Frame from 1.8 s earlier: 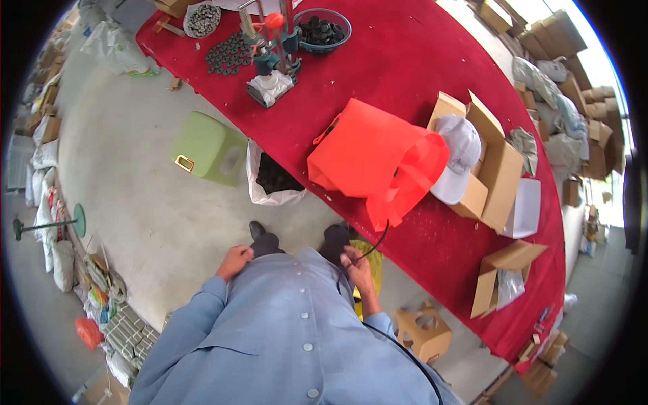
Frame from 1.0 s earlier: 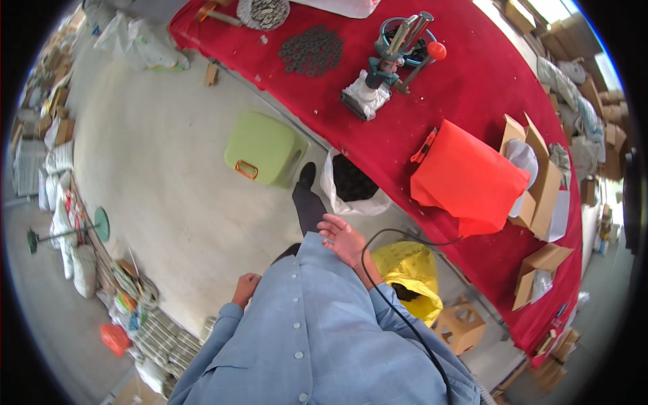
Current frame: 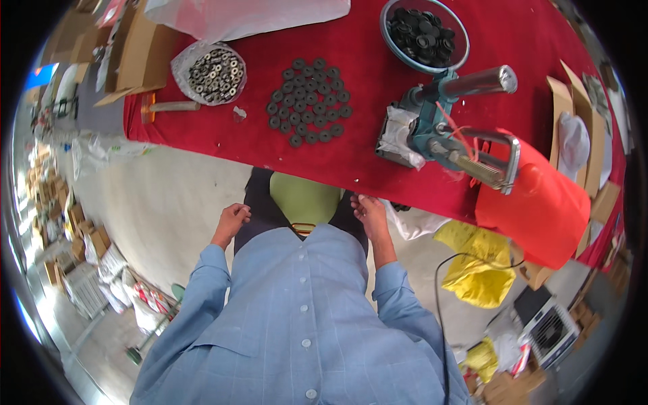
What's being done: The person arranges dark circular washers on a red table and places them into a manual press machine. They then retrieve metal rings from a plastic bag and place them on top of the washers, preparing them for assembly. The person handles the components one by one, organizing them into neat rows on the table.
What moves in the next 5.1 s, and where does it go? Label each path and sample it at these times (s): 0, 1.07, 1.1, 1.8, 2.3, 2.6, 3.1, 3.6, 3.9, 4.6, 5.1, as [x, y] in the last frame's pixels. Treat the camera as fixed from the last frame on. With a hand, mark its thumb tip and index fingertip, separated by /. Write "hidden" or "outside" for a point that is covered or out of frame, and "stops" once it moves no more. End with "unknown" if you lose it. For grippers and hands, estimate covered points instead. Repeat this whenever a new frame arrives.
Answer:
left hand: [246, 209]/[249, 210] [296, 149]/[291, 141] [297, 148]/[292, 141] [290, 137]/[288, 135] [303, 156]/[310, 141] [305, 155]/[312, 137] [303, 170]/[302, 155] [304, 180]/[304, 170] [302, 172]/[303, 163] [221, 59]/[200, 57] [218, 49]/[201, 46]
right hand: [360, 195]/[356, 193] [341, 157]/[345, 147] [341, 158]/[345, 148] [327, 156]/[326, 145] [331, 152]/[330, 143] [335, 151]/[333, 144] [355, 129]/[353, 119] [310, 92]/[323, 62] [307, 88]/[320, 60] [357, 68]/[356, 57] [369, 66]/[364, 58]

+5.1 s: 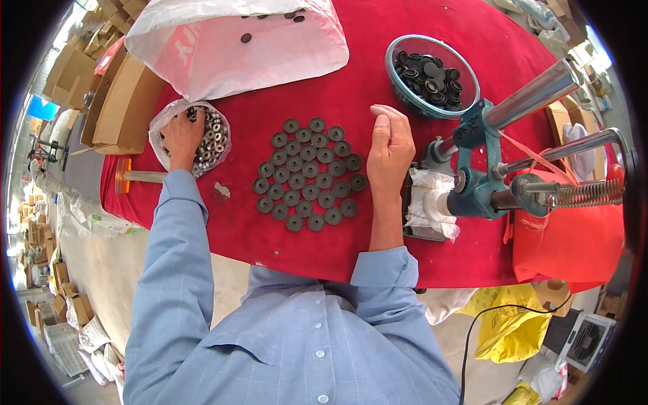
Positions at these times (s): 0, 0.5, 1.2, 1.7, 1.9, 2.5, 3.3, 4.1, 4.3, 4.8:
handful of metal rings: hidden hidden hidden hidden [184, 118] [291, 135] [318, 135] [309, 151] [314, 153] [314, 153]
left hand: [202, 111]/[185, 106] [203, 110]/[190, 111] [205, 114]/[194, 113] [202, 110]/[197, 110] [193, 109]/[186, 108] [297, 108]/[302, 116] [308, 125]/[315, 111] [274, 120]/[287, 105] [250, 112]/[261, 100] [285, 132]/[284, 125]
right hand: [382, 116]/[375, 109] [377, 117]/[368, 113] [373, 121]/[365, 120] [375, 120]/[366, 118] [372, 118]/[363, 116] [297, 159]/[298, 135] [314, 149]/[317, 125] [345, 155]/[334, 132] [341, 159]/[327, 130] [356, 104]/[357, 90]

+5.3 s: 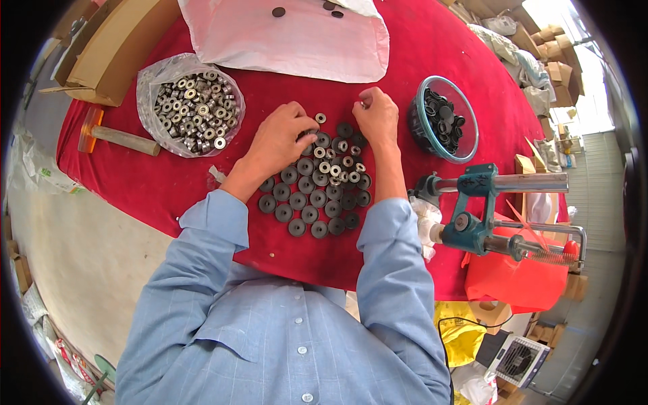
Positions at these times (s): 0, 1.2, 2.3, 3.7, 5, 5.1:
handful of metal rings: hidden hidden hidden [199, 83] [299, 183] [299, 183]
left hand: [310, 137]/[311, 127] [316, 161]/[322, 151] [223, 103]/[207, 82] [215, 89]/[208, 83] [284, 151]/[296, 155] [282, 151]/[296, 153]
right hand: [358, 103]/[364, 97] [338, 174]/[344, 160] [354, 171]/[354, 163] [367, 170]/[368, 163] [286, 194]/[292, 164] [288, 193]/[294, 163]

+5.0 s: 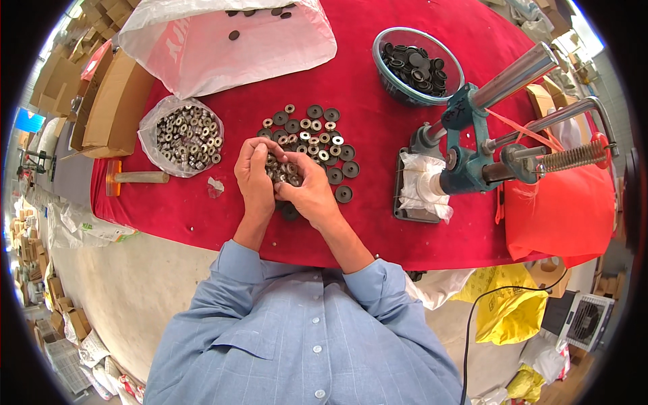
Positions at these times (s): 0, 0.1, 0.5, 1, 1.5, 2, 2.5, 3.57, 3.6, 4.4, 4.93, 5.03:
handful of metal rings: [282, 171] [282, 171] [294, 175] [336, 170] [327, 172] [318, 178] stops
silver metal ring: hidden hidden hidden hidden hidden hidden hidden [376, 222] [373, 222] [312, 210] stops
left hand: [260, 146]/[272, 147] [259, 147]/[272, 145] [262, 148]/[276, 144] [261, 162]/[261, 153] [291, 202]/[292, 183] [285, 196]/[288, 180] [282, 190]/[285, 178] [292, 220]/[292, 211] [292, 221]/[293, 212] [300, 228]/[297, 214] [296, 228]/[297, 216] [295, 227]/[297, 216]
right hand: [278, 185]/[280, 158] [279, 184]/[281, 156] [307, 173]/[304, 152] [342, 175]/[339, 148] [334, 176]/[332, 153] [369, 181]/[367, 156] [368, 191]/[369, 170] [375, 226]/[379, 213] [373, 226]/[377, 213] [315, 222]/[315, 209] [322, 236]/[318, 212] [321, 235]/[317, 212]

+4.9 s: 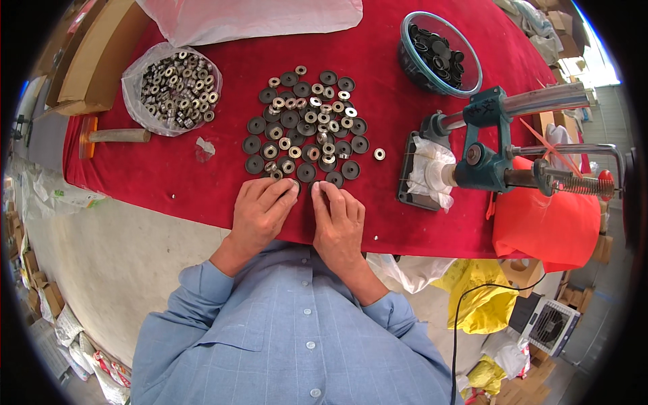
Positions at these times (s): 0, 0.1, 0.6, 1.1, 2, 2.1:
silver metal ring: [380, 154] [380, 154] [380, 154] [380, 154] [348, 167] [348, 168]
left hand: [292, 201]/[295, 188] [290, 200]/[295, 188] [287, 209]/[295, 193] [286, 210]/[293, 195] [264, 191]/[266, 178] [264, 192]/[265, 178]
right hand: [319, 211]/[318, 186] [317, 211]/[317, 185] [321, 216]/[319, 190] [348, 213]/[347, 182] [346, 183]/[348, 167] [346, 184]/[347, 167]

